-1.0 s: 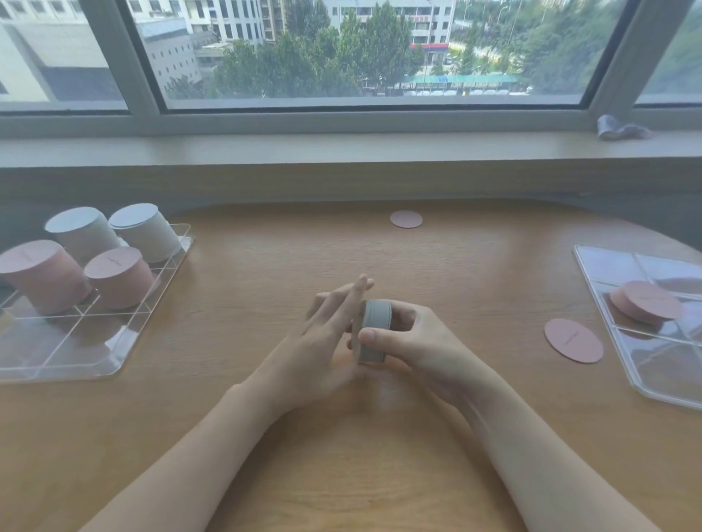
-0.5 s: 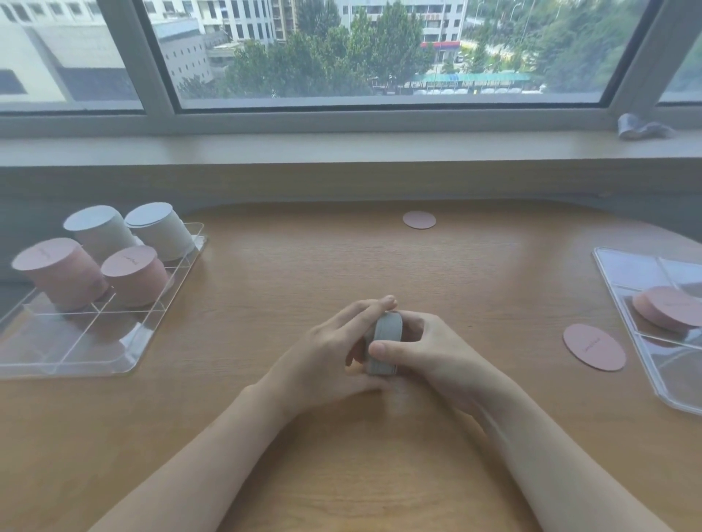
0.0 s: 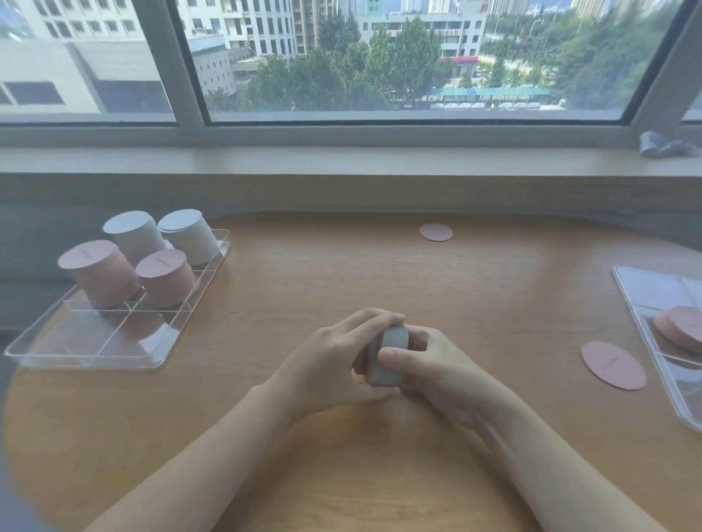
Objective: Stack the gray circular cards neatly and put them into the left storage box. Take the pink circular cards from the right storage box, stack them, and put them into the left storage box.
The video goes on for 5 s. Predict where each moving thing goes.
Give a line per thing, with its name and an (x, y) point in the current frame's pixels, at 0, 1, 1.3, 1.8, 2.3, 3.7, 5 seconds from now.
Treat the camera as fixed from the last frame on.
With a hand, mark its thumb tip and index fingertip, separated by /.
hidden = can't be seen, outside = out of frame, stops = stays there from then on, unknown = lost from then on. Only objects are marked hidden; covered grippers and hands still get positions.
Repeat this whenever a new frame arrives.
stack of gray circular cards: (387, 354) (82, 313) (90, 326) (69, 332) stops
pink circular card: (435, 231) (435, 231) (435, 231) (435, 231) (435, 231) (343, 316) (314, 331)
pink circular card: (613, 365) (613, 365) (613, 365) (613, 365) (613, 365) (613, 365) (307, 337)
left hand: (397, 386)/(398, 320) (74, 347)/(62, 319) (81, 359)/(91, 308) (85, 324)/(105, 281) (344, 289)/(352, 279) (335, 316)/(336, 312) (300, 330)/(295, 325)
right hand: (377, 352)/(363, 351) (282, 364)/(287, 339) (284, 363)/(287, 339) (287, 356)/(289, 336) (404, 279)/(409, 261) (366, 316)/(366, 303) (335, 337)/(315, 333)

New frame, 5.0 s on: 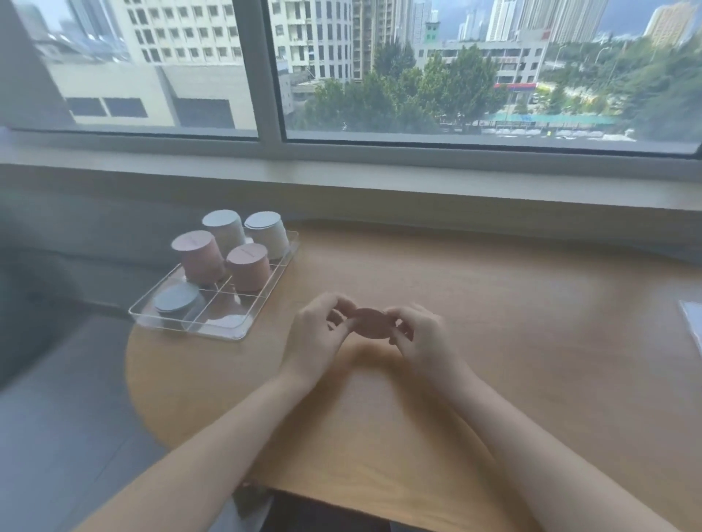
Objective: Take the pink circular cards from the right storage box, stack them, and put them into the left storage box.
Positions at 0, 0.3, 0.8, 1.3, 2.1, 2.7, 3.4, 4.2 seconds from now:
pink circular card: (372, 324) (313, 304) (234, 241) (234, 243) hidden hidden hidden (264, 247)
pink circular card: (372, 324) (316, 305) (237, 243) (237, 246) hidden hidden hidden hidden
stack of pink circular cards: outside outside outside outside outside outside (666, 339) (463, 312)
left hand: (362, 320)/(359, 315) (298, 310)/(305, 303) (221, 245)/(226, 236) (240, 255)/(240, 245) outside outside (639, 349)/(654, 321) (446, 318)/(454, 298)
right hand: (392, 331)/(376, 324) (338, 301)/(324, 285) (262, 243)/(257, 239) (263, 245)/(266, 235) outside outside (680, 360)/(658, 326) (472, 329)/(472, 294)

